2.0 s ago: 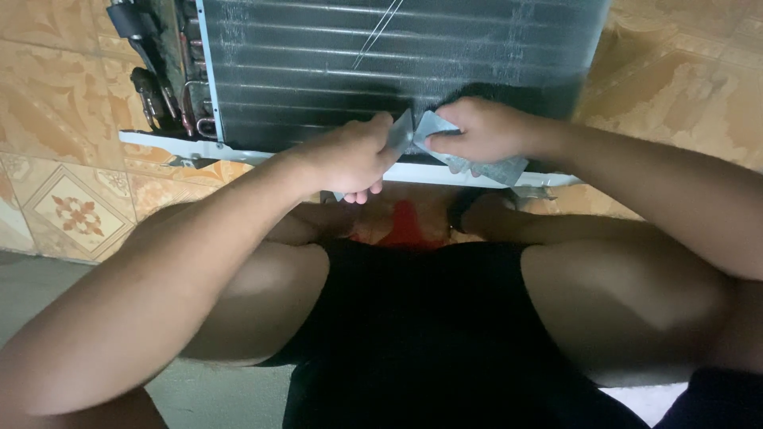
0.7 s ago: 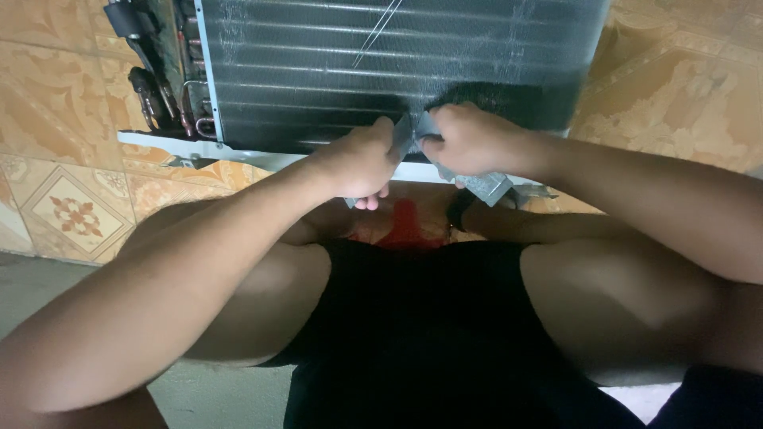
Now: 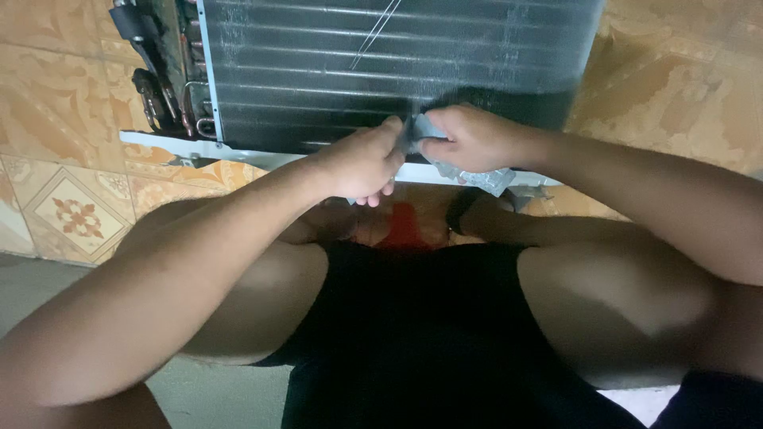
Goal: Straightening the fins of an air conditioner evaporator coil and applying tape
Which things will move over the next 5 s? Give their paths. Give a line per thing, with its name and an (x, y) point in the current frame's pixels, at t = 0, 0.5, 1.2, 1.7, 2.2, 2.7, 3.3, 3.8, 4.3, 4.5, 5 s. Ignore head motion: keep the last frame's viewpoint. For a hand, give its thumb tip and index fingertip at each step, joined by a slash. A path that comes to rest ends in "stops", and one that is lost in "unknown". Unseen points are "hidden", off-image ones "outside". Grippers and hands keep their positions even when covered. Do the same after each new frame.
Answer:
narrow gray metal scraper blade: (389, 160) (378, 136) (387, 157) (387, 162) (388, 126) (398, 48) (441, 36) (400, 79) (438, 98) (451, 95) (423, 116)
wide light gray metal plate: (460, 156) (470, 152) (469, 157) (459, 160) (480, 123) (532, 75) (533, 72) (535, 77) (540, 105) (530, 109) (521, 109)
left hand: (399, 151)/(401, 142) (382, 136)/(378, 109) (392, 155)/(391, 142) (399, 154)/(401, 154) (395, 119)/(406, 117) (382, 64)/(393, 39) (437, 35)/(444, 30) (383, 79)/(396, 60) (430, 100)/(436, 96) (444, 90)/(445, 88) (449, 101)/(446, 109)
right hand: (423, 142)/(440, 153) (428, 139)/(450, 146) (429, 140)/(443, 152) (423, 147)/(433, 154) (441, 111)/(438, 111) (513, 64)/(504, 35) (498, 57)/(499, 62) (496, 76)/(521, 83) (495, 90)/(505, 101) (490, 91)/(501, 102) (484, 91)/(497, 101)

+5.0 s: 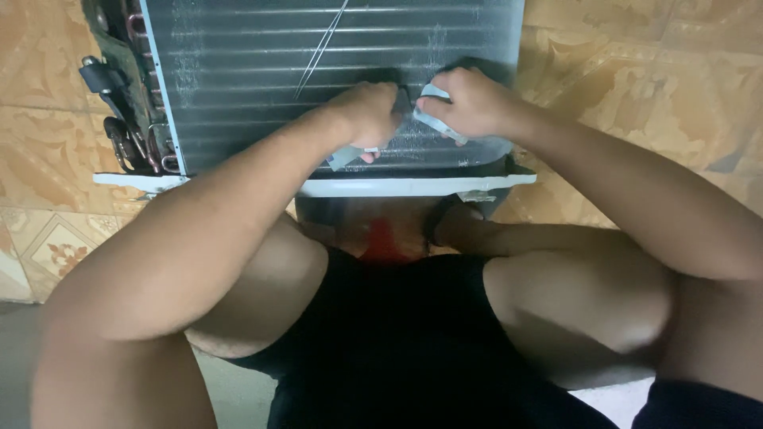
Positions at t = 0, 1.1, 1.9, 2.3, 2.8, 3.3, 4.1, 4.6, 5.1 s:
narrow gray metal scraper blade: (371, 133) (383, 138) (335, 155) (332, 169) (338, 171) (340, 174) (344, 174) stops
wide light gray metal plate: (460, 120) (458, 122) (456, 138) (429, 159) (417, 164) (416, 167) stops
left hand: (391, 118)/(391, 125) (410, 110)/(407, 121) (344, 146)/(346, 152) (337, 170)/(339, 174) (347, 165)/(344, 172) (353, 162)/(347, 170) (348, 166)/(345, 174) (345, 167)/(342, 172) (351, 176)/(348, 180)
right hand: (424, 108)/(439, 116) (424, 102)/(431, 110) (423, 132)/(422, 134) (386, 155)/(403, 162) (376, 159)/(392, 168) (375, 157)/(390, 165) stops

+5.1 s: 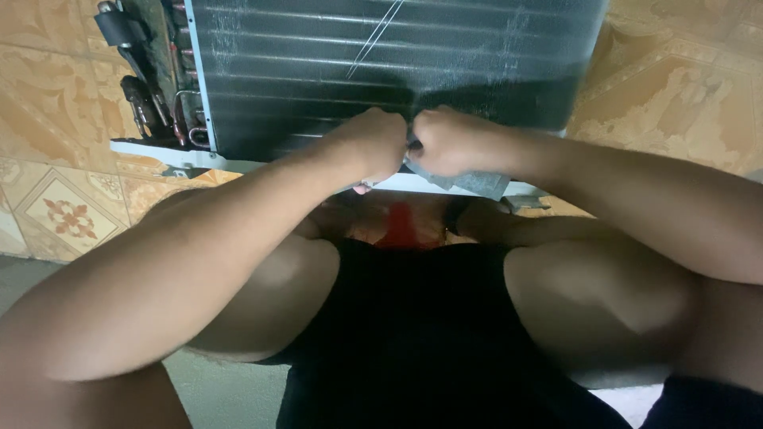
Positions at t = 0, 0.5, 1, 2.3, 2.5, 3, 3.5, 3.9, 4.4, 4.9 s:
narrow gray metal scraper blade: (380, 170) (370, 172) (371, 171) (368, 165) (372, 166) (373, 167) (374, 169) (371, 166) (369, 140) (371, 163)
wide light gray metal plate: (458, 167) (460, 166) (461, 165) (463, 158) (462, 160) (462, 161) (461, 163) (460, 157) (462, 142) (463, 156)
left hand: (388, 169)/(383, 172) (399, 166)/(394, 174) (400, 160)/(399, 172) (388, 153)/(383, 163) (389, 150)/(384, 159) (393, 149)/(388, 158) (395, 157)/(386, 169) (397, 154)/(390, 163) (379, 125)/(377, 136) (393, 153)/(386, 164)
right hand: (417, 147)/(423, 154) (415, 147)/(420, 156) (416, 144)/(421, 154) (418, 140)/(429, 150) (421, 143)/(427, 152) (423, 142)/(429, 147) (423, 144)/(429, 150) (419, 140)/(424, 147) (422, 135)/(427, 135) (423, 140)/(430, 142)

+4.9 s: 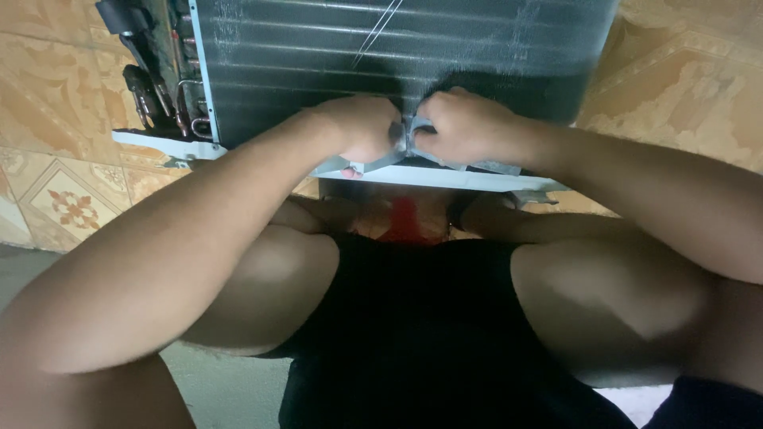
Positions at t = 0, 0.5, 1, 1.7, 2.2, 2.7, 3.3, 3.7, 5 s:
narrow gray metal scraper blade: (370, 156) (372, 156) (371, 156) (372, 158) (371, 161) (368, 152) (371, 157) (371, 156) (385, 162)
left hand: (391, 145)/(385, 157) (392, 141)/(390, 145) (390, 138)/(389, 141) (390, 144)/(387, 150) (394, 144)/(390, 150) (392, 135)/(394, 138) (389, 143)/(392, 141) (393, 141)/(394, 139) (395, 161)/(389, 157)

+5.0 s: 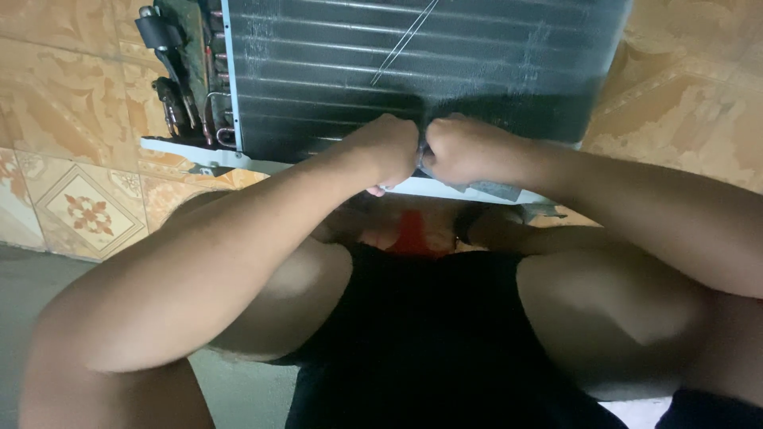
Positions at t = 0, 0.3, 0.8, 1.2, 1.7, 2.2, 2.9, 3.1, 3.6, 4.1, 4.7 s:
narrow gray metal scraper blade: (393, 174) (385, 179) (375, 180) (377, 183) (376, 138) (378, 156) (475, 140) (467, 148) (433, 76) (387, 69) (395, 124)
wide light gray metal plate: (470, 175) (470, 177) (460, 175) (462, 175) (493, 122) (537, 107) (571, 76) (560, 75) (553, 60) (549, 65) (545, 74)
left hand: (402, 173)/(397, 169) (404, 164)/(400, 165) (406, 158)/(405, 160) (408, 156)/(407, 164) (408, 110)/(417, 116) (416, 138)/(410, 142) (482, 148)/(475, 139) (470, 155)/(469, 152) (459, 55)/(459, 39) (398, 76)/(410, 18) (403, 128)/(428, 88)
right hand: (426, 156)/(432, 160) (423, 158)/(429, 165) (420, 153)/(426, 162) (423, 155)/(439, 165) (454, 100)/(461, 107) (507, 107)/(502, 92) (552, 72)/(556, 75) (538, 72)/(547, 77) (528, 48)/(547, 64) (526, 52)/(548, 69) (516, 63)/(535, 76)

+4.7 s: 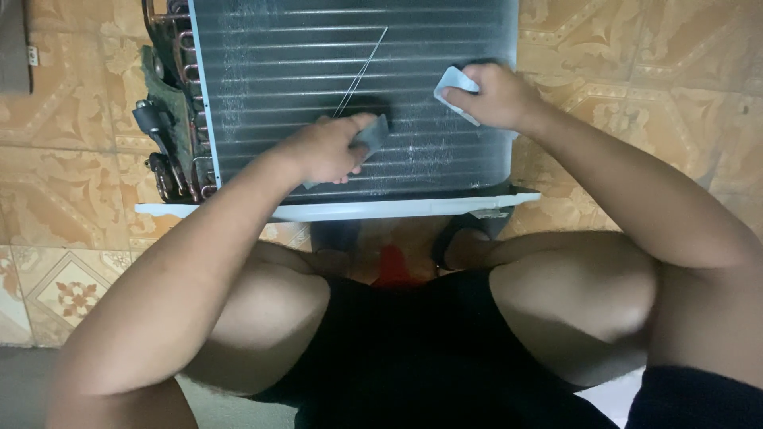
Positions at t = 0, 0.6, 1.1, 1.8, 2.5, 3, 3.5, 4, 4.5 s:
narrow gray metal scraper blade: (354, 148) (377, 122) (392, 111) (399, 112) (396, 116) (380, 125) (380, 130) (386, 121) (393, 118)
wide light gray metal plate: (470, 100) (462, 106) (461, 107) (463, 110) (462, 115) (474, 125) (467, 132) (474, 107) (463, 107)
left hand: (359, 149)/(377, 119) (381, 120)/(393, 94) (399, 106)/(406, 84) (400, 105)/(412, 101) (403, 110)/(409, 90) (388, 122)/(393, 109) (377, 138)/(379, 121) (387, 126)/(391, 107) (398, 114)/(404, 98)
right hand: (446, 95)/(464, 104) (437, 103)/(457, 109) (438, 106)/(450, 110) (439, 108)/(448, 112) (433, 107)/(447, 112) (440, 118)/(453, 123) (437, 128)/(460, 136) (446, 115)/(477, 117) (432, 99)/(452, 106)

